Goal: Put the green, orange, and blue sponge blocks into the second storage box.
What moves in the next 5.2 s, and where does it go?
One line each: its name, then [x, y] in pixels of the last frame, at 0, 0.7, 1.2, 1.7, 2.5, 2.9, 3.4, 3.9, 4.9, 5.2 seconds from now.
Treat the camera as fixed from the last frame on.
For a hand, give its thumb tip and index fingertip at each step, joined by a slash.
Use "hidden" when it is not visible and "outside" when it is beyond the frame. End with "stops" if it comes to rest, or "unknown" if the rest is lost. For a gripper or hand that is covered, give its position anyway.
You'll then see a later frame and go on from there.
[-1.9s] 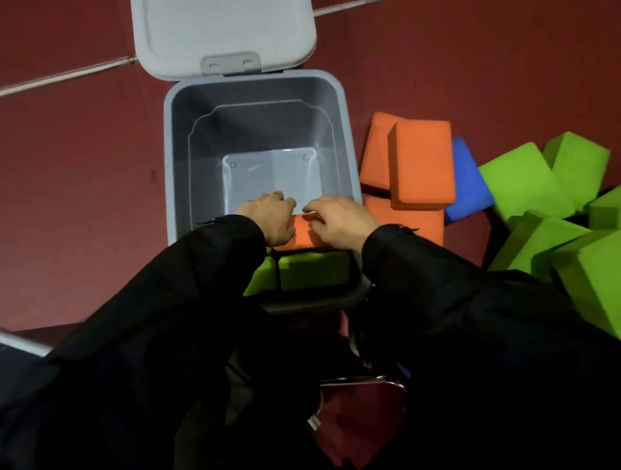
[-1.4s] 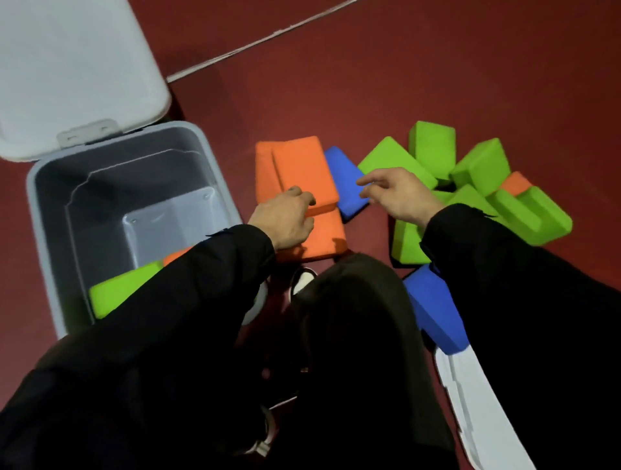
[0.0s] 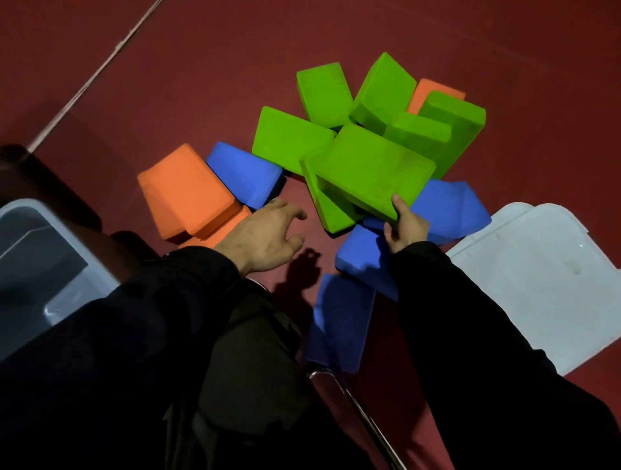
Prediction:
green sponge block: [374, 170] [311, 197] [303, 186] [305, 190] [48, 191] outside outside [24, 363] [9, 364] [9, 364]
blue sponge block: [434, 208] [434, 208] [434, 208] [417, 223] [248, 202] outside outside [22, 329] [74, 310] [74, 310]
left hand: [302, 236]/[301, 214] [302, 220]/[261, 172] [297, 206]/[246, 154] [298, 209]/[253, 158] [11, 266]/outside outside outside [23, 393]/[2, 357] [89, 269]/[97, 249] [153, 271]/[160, 258]
right hand: [391, 197]/[400, 209] [377, 227]/[394, 212] [353, 261]/[361, 262] [389, 229]/[393, 193] [300, 190]/[324, 121] outside [11, 300]/outside [92, 310]/[56, 291] [152, 212]/[149, 210] [207, 209]/[224, 196]

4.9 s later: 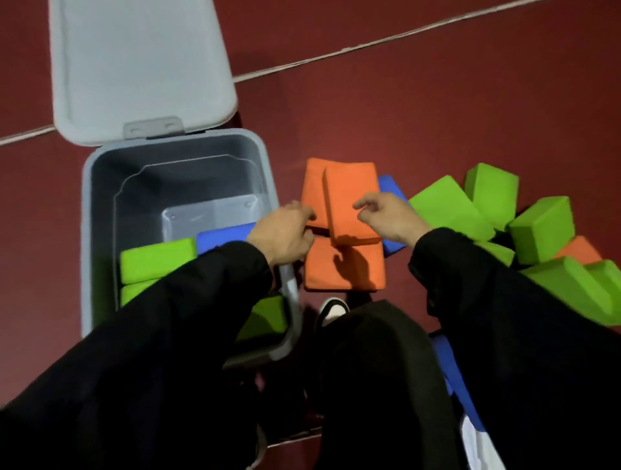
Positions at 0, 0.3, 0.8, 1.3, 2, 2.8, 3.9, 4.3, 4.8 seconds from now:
orange sponge block: [352, 202] [352, 202] [348, 199] [337, 193] [329, 183] [121, 191] [152, 225] stops
orange sponge block: [344, 265] [344, 265] [344, 265] [354, 262] [362, 247] [227, 121] [217, 212] [226, 211] [226, 211]
left hand: [305, 236]/[309, 220] [325, 262]/[327, 251] [324, 256]/[326, 239] [342, 230]/[308, 210] [312, 216]/[279, 190] [131, 215]/[89, 151] [173, 238]/[159, 212] [195, 228]/[189, 205] [326, 216]/[322, 198]
right hand: [362, 218]/[355, 212] [369, 231]/[383, 227] [359, 226]/[376, 228] [375, 245]/[374, 250] [363, 250]/[391, 243] [251, 139]/[292, 78] [200, 231]/[219, 191] [231, 208]/[233, 195] [391, 212]/[387, 208]

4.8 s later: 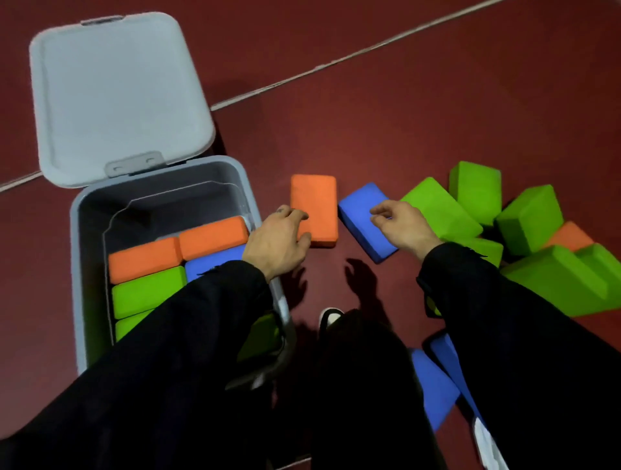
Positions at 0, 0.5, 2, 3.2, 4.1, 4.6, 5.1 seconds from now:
orange sponge block: [314, 208] [320, 202] [241, 190] [80, 204] [127, 220] [133, 230] [141, 227]
blue sponge block: [369, 221] [377, 216] [370, 186] [191, 177] [195, 185] [198, 201] [199, 204]
left hand: [308, 234]/[303, 216] [320, 223]/[307, 213] [218, 196]/[180, 176] [125, 188]/[86, 131] [172, 231]/[155, 185] [169, 238]/[141, 208] [173, 237]/[159, 217]
right hand: [373, 222]/[370, 218] [386, 235]/[400, 238] [379, 224]/[424, 187] [237, 200]/[212, 147] [213, 204]/[174, 167] [213, 216]/[187, 198] [182, 240]/[188, 199]

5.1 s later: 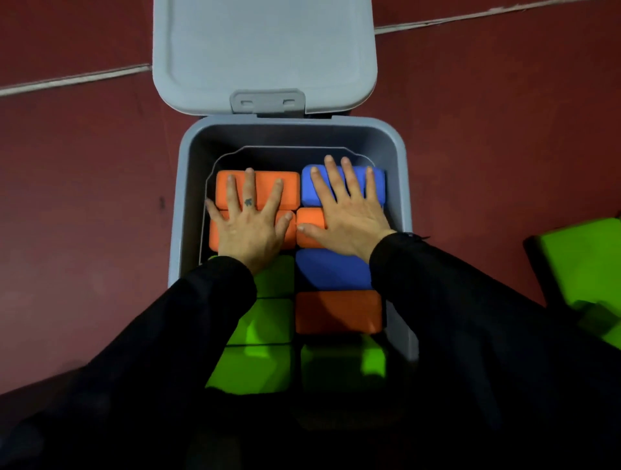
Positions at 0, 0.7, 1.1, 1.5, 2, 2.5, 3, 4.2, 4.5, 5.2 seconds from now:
left hand: [290, 213]/[277, 180] [279, 365]/[269, 295] [273, 386]/[274, 329] [270, 378]/[267, 328] [222, 312]/[204, 305] [271, 361]/[254, 306] [268, 366]/[261, 312] [320, 289]/[306, 239] [320, 294]/[299, 241] [278, 258]/[241, 222]
right hand: [303, 222]/[320, 169] [346, 329]/[337, 282] [351, 375]/[329, 316] [357, 365]/[324, 335] [368, 354]/[378, 327] [329, 364]/[334, 325] [320, 382]/[326, 316] [312, 256]/[318, 212] [309, 201]/[318, 160] [298, 231]/[321, 192]

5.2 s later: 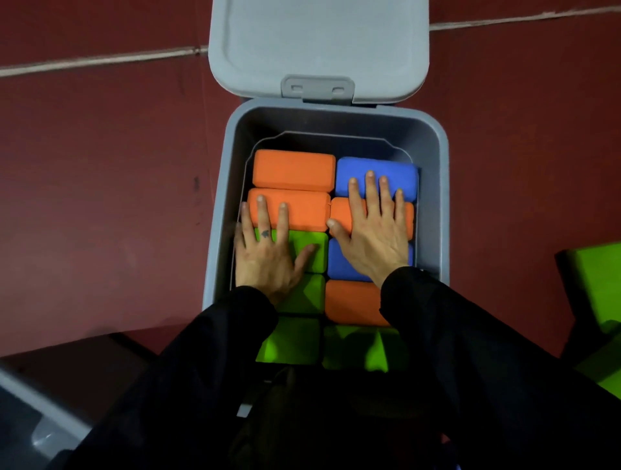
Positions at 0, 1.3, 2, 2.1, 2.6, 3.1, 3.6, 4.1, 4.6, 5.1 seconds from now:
left hand: [311, 244]/[278, 207] [311, 326]/[299, 279] [311, 313]/[296, 266] [311, 316]/[295, 268] [283, 260]/[255, 229] [280, 260]/[251, 230] [324, 351]/[319, 296] [326, 321]/[312, 271] [329, 325]/[313, 270] [331, 333]/[314, 272]
right hand: [334, 220]/[359, 184] [353, 299]/[368, 264] [342, 205]/[361, 170] [341, 208]/[361, 173] [363, 241]/[378, 209] [358, 295]/[371, 260] [363, 276]/[377, 246] [346, 230]/[365, 190] [336, 201]/[357, 166] [333, 207]/[354, 172]

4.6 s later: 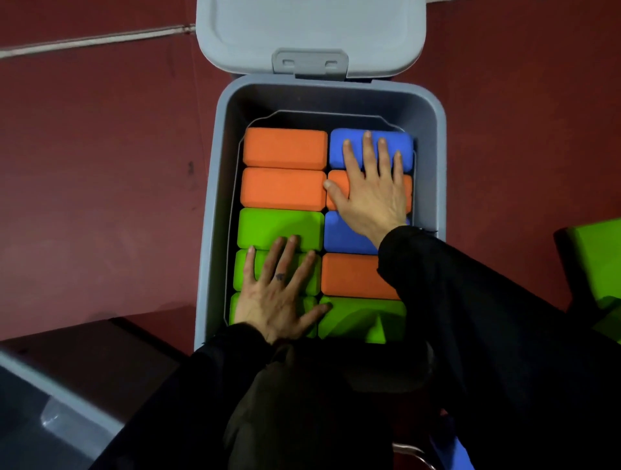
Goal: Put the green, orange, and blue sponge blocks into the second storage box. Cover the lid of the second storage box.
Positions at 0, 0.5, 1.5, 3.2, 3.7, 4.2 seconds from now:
left hand: [326, 304]/[309, 251] [328, 312]/[310, 253] [525, 283]/[479, 288] outside outside outside
right hand: [331, 180]/[352, 144] [328, 187]/[349, 150] [611, 308]/[600, 332] outside unknown

